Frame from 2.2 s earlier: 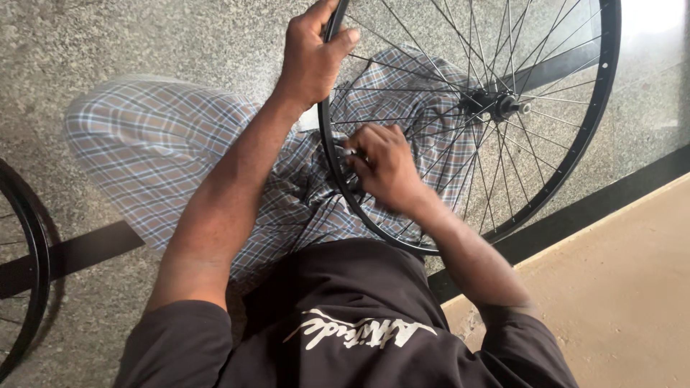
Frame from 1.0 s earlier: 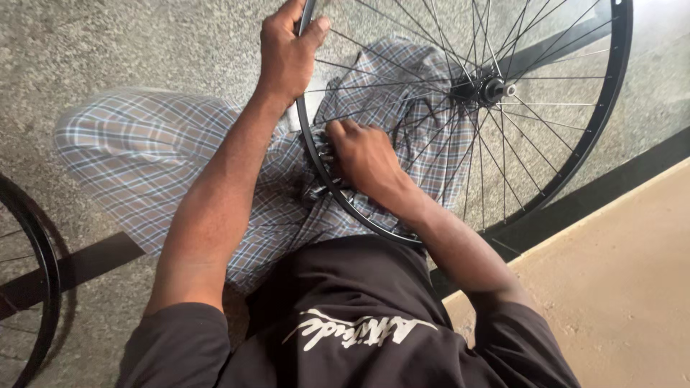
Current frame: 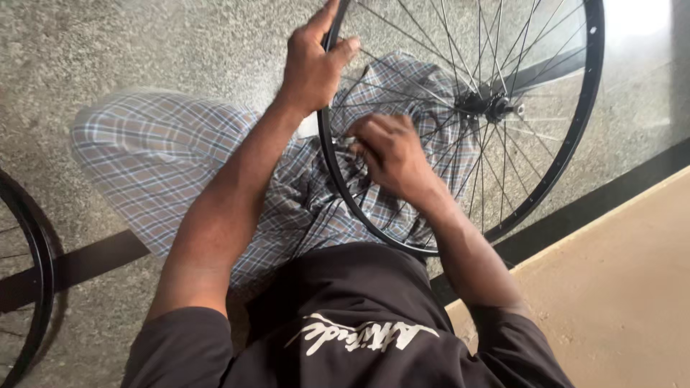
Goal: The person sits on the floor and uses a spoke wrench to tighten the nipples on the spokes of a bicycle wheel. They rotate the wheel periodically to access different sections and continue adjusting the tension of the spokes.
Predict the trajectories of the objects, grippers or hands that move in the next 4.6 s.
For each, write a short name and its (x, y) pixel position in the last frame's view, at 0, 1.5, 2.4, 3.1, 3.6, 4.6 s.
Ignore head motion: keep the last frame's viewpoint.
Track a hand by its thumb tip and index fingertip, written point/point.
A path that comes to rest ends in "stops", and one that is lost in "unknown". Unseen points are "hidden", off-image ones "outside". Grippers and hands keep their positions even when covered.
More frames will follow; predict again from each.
right hand: (352, 136)/(352, 131) (349, 142)/(349, 121) (351, 160)/(353, 146) (344, 158)/(348, 150) (349, 158)/(345, 138) (361, 146)/(361, 136)

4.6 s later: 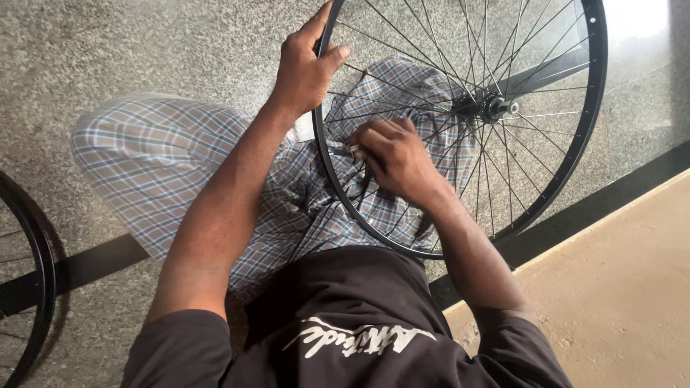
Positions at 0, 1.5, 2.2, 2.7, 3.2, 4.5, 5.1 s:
round metal spoke wrench: (355, 150) (330, 142) (334, 149) stops
left hand: (347, 52)/outside (329, 24)/outside (345, 52)/(334, 0) stops
right hand: (359, 151)/(359, 142) (336, 145)/(336, 136) (338, 152)/(338, 129) (339, 158)/(342, 137) (343, 155)/(339, 134) (341, 167)/(335, 139) (339, 155)/(334, 137)

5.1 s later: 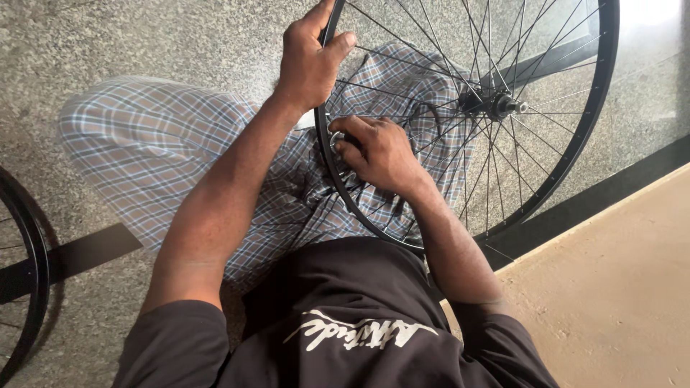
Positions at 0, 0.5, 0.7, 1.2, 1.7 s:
round metal spoke wrench: (340, 143) (342, 144) (340, 144) (340, 153) (358, 153)
right hand: (342, 146)/(337, 128) (344, 148)/(339, 128) (349, 153)/(343, 137) (347, 173)/(340, 147) (361, 156)/(365, 148)

